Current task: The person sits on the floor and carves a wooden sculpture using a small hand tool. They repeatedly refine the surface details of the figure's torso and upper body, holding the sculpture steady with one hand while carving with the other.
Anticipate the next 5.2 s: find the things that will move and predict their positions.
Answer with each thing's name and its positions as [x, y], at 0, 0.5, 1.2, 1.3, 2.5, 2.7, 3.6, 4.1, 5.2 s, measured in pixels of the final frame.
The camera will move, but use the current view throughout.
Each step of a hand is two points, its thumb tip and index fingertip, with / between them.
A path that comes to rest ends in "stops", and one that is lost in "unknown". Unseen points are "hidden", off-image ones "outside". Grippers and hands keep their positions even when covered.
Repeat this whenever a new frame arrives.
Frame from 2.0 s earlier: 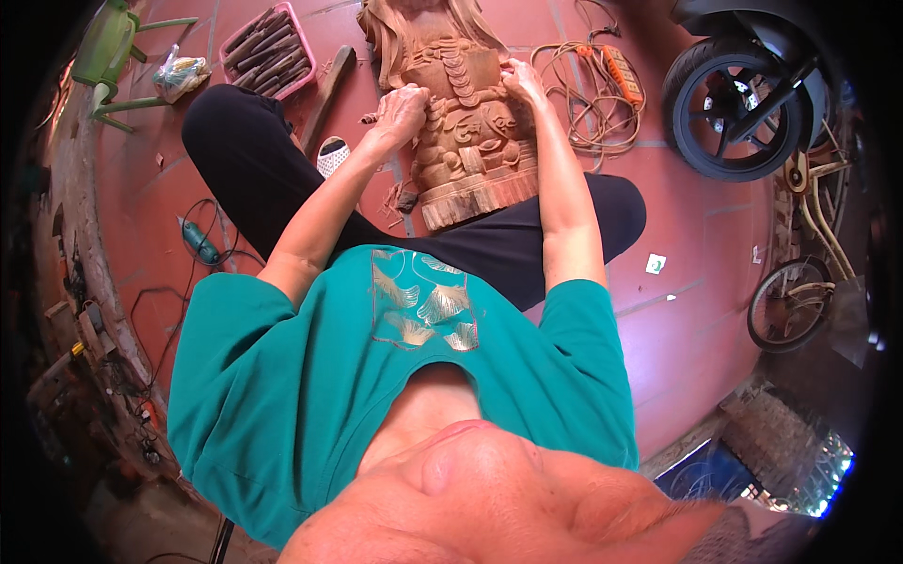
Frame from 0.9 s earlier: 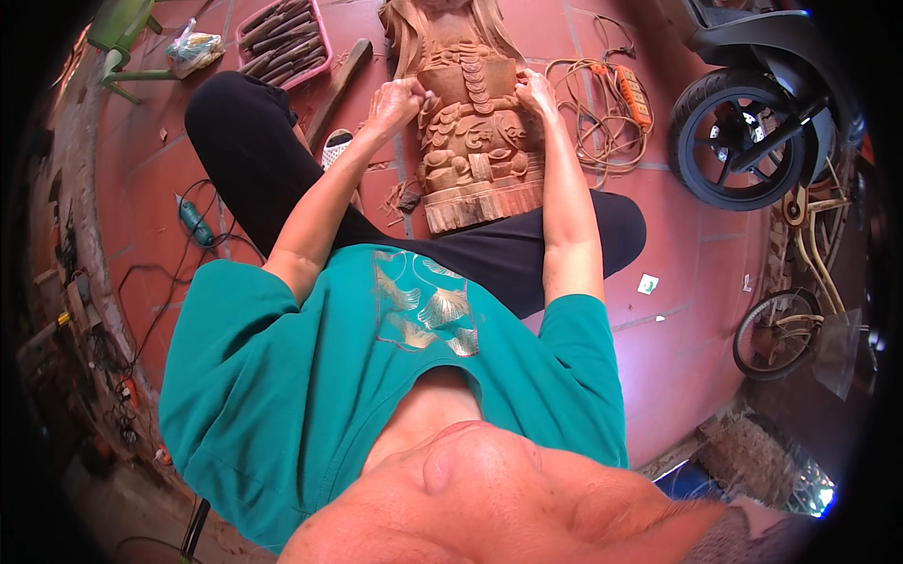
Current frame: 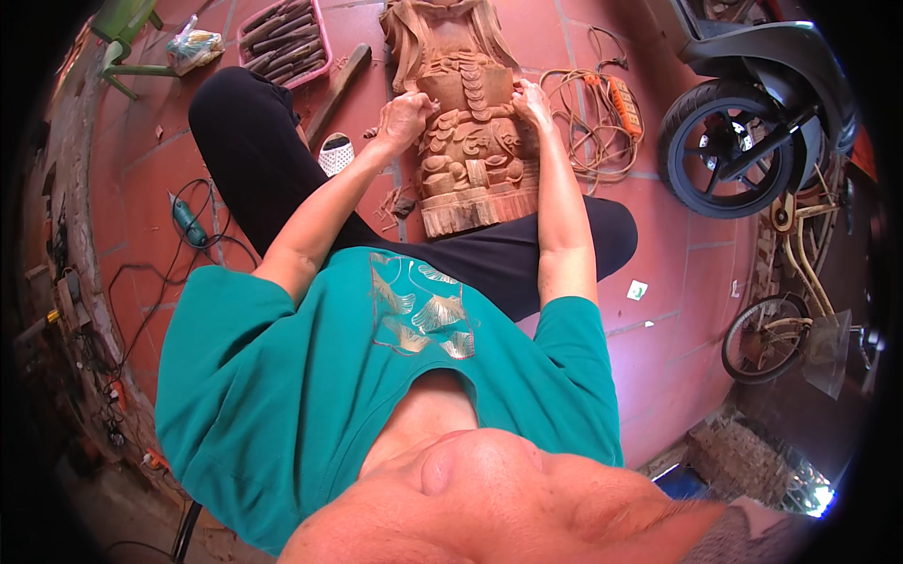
small carving tool: [433, 104] [426, 103] [419, 115] [418, 114] [409, 86] [415, 56] [401, 99] [407, 92] [412, 81]
left hand: [432, 107]/[429, 106] [426, 107]/[419, 108] [417, 118]/[415, 116] [418, 116]/[414, 115] [399, 83]/[401, 83] [409, 62]/[408, 61] [396, 94]/[397, 95] [400, 96]/[398, 96] [409, 90]/[408, 82]

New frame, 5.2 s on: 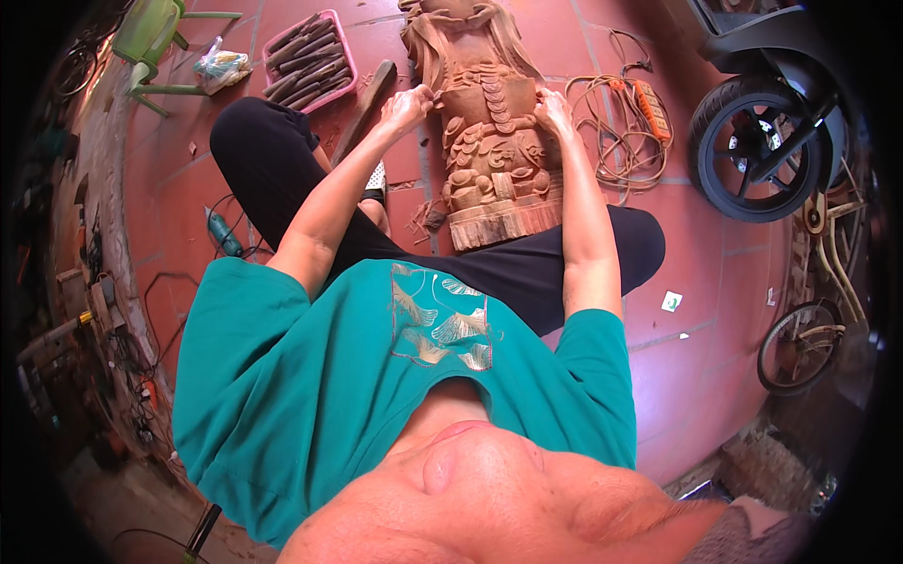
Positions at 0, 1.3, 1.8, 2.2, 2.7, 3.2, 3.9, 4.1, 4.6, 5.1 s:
small carving tool: [435, 96] [433, 94] [436, 82] [438, 80] [450, 71] [438, 81] [453, 69] [460, 67] [455, 64] [464, 66]
left hand: [432, 104]/[431, 97] [438, 99]/[425, 96] [435, 93]/[429, 88] [438, 88]/[431, 88] [445, 71]/[441, 73] [438, 79]/[433, 78] [448, 72]/[451, 68] [452, 68]/[454, 65] [445, 66]/[442, 71] [451, 67]/[459, 68]

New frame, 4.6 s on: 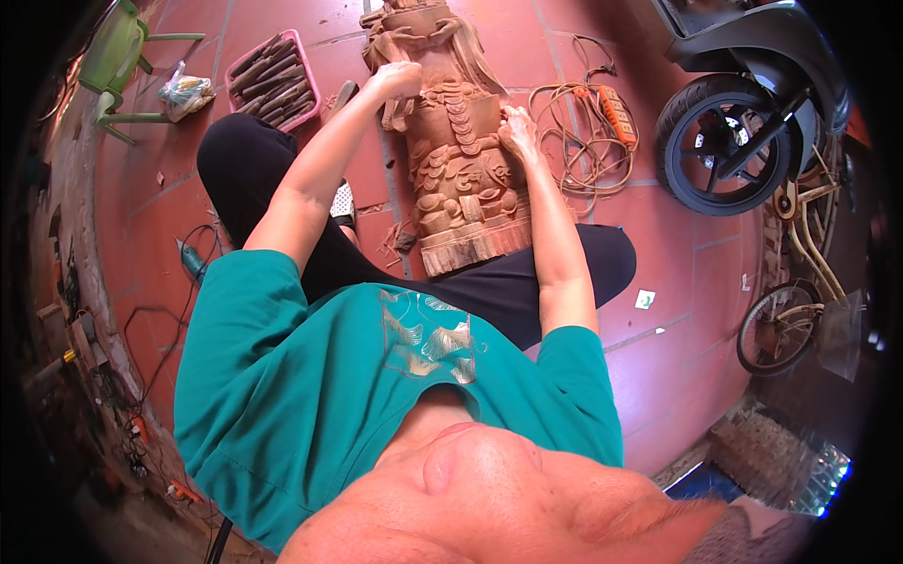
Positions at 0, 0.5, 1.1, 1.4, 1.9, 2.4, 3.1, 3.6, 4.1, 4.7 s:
small carving tool: [422, 82] [431, 84] [433, 83] [434, 72] [444, 76] [434, 79] [435, 79] [414, 85] [422, 83] [413, 89]
left hand: [412, 85]/[409, 89] [418, 85]/[425, 85] [419, 86]/[425, 84] [427, 71]/[434, 71] [431, 80]/[430, 81] [418, 83]/[420, 84] [424, 81]/[424, 83] [405, 85]/[411, 86] [409, 84]/[407, 85] [400, 92]/[409, 96]

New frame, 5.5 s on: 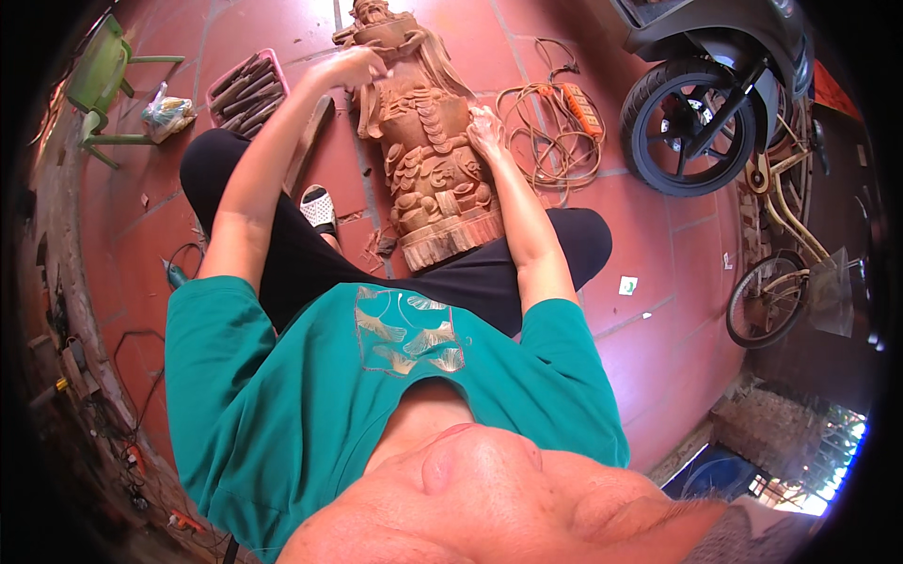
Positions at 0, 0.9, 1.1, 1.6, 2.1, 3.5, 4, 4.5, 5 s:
left hand: [361, 77]/[386, 73] [292, 32]/[306, 24] [298, 34]/[315, 29] [304, 34]/[321, 27] [364, 39]/[389, 33] [453, 121]/[450, 118] [459, 129]/[454, 128] [468, 130]/[461, 127] [458, 126]/[454, 124]
right hand: [476, 123]/[472, 114] [466, 106]/[475, 96] [457, 115]/[470, 102] [441, 142]/[460, 123] [441, 126]/[460, 108] [460, 142]/[468, 135] [462, 138]/[471, 134] [471, 135]/[471, 127] [468, 133]/[468, 128]

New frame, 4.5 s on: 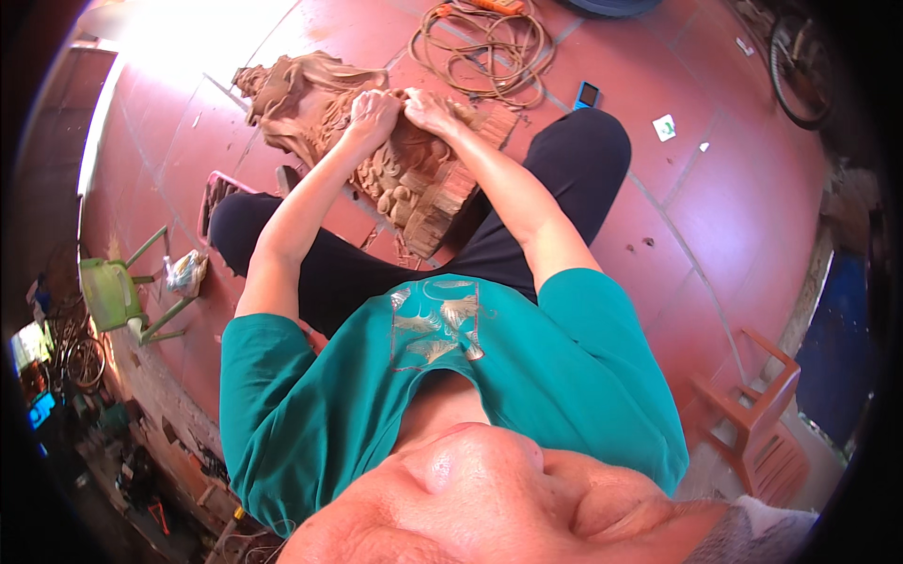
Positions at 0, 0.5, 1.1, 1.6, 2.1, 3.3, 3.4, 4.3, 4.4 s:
small carving tool: [398, 97] [396, 102] [396, 93] [402, 92] [402, 88] [389, 84] [386, 88] [381, 90] [393, 84]
left hand: [394, 103]/[389, 105] [386, 107]/[383, 107] [393, 99]/[388, 102] [395, 99]/[392, 101] [391, 93]/[389, 95] [376, 82]/[373, 85] [385, 82]/[381, 85] [378, 82]/[373, 84] [381, 78]/[375, 80]

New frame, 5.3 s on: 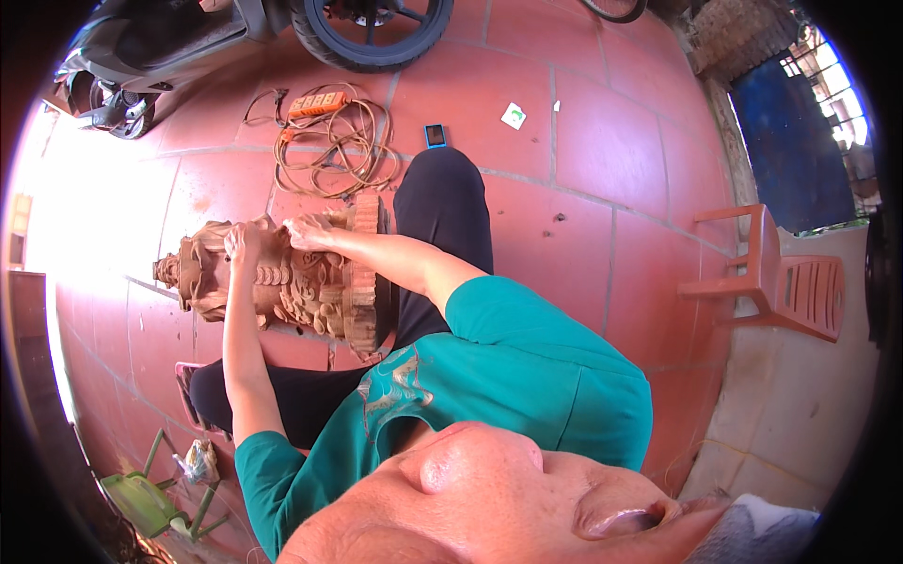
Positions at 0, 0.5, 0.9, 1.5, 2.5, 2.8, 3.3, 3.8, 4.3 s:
small carving tool: [264, 228] [263, 238] [264, 224] [263, 224] [274, 213] [280, 226] [271, 232] [266, 238] [247, 272]
left hand: [252, 229]/[249, 234] [256, 237]/[259, 233] [262, 223]/[257, 228] [258, 227]/[260, 226] [268, 214]/[267, 219] [270, 227]/[269, 229] [278, 236]/[274, 229] [279, 241]/[271, 231] [249, 267]/[248, 264]
right hand: [292, 233]/[289, 232] [293, 235]/[290, 236] [297, 228]/[305, 226] [297, 230]/[294, 229] [301, 220]/[301, 217] [298, 229]/[295, 225] [285, 215]/[285, 212] [269, 235]/[271, 235] [279, 232]/[273, 232]

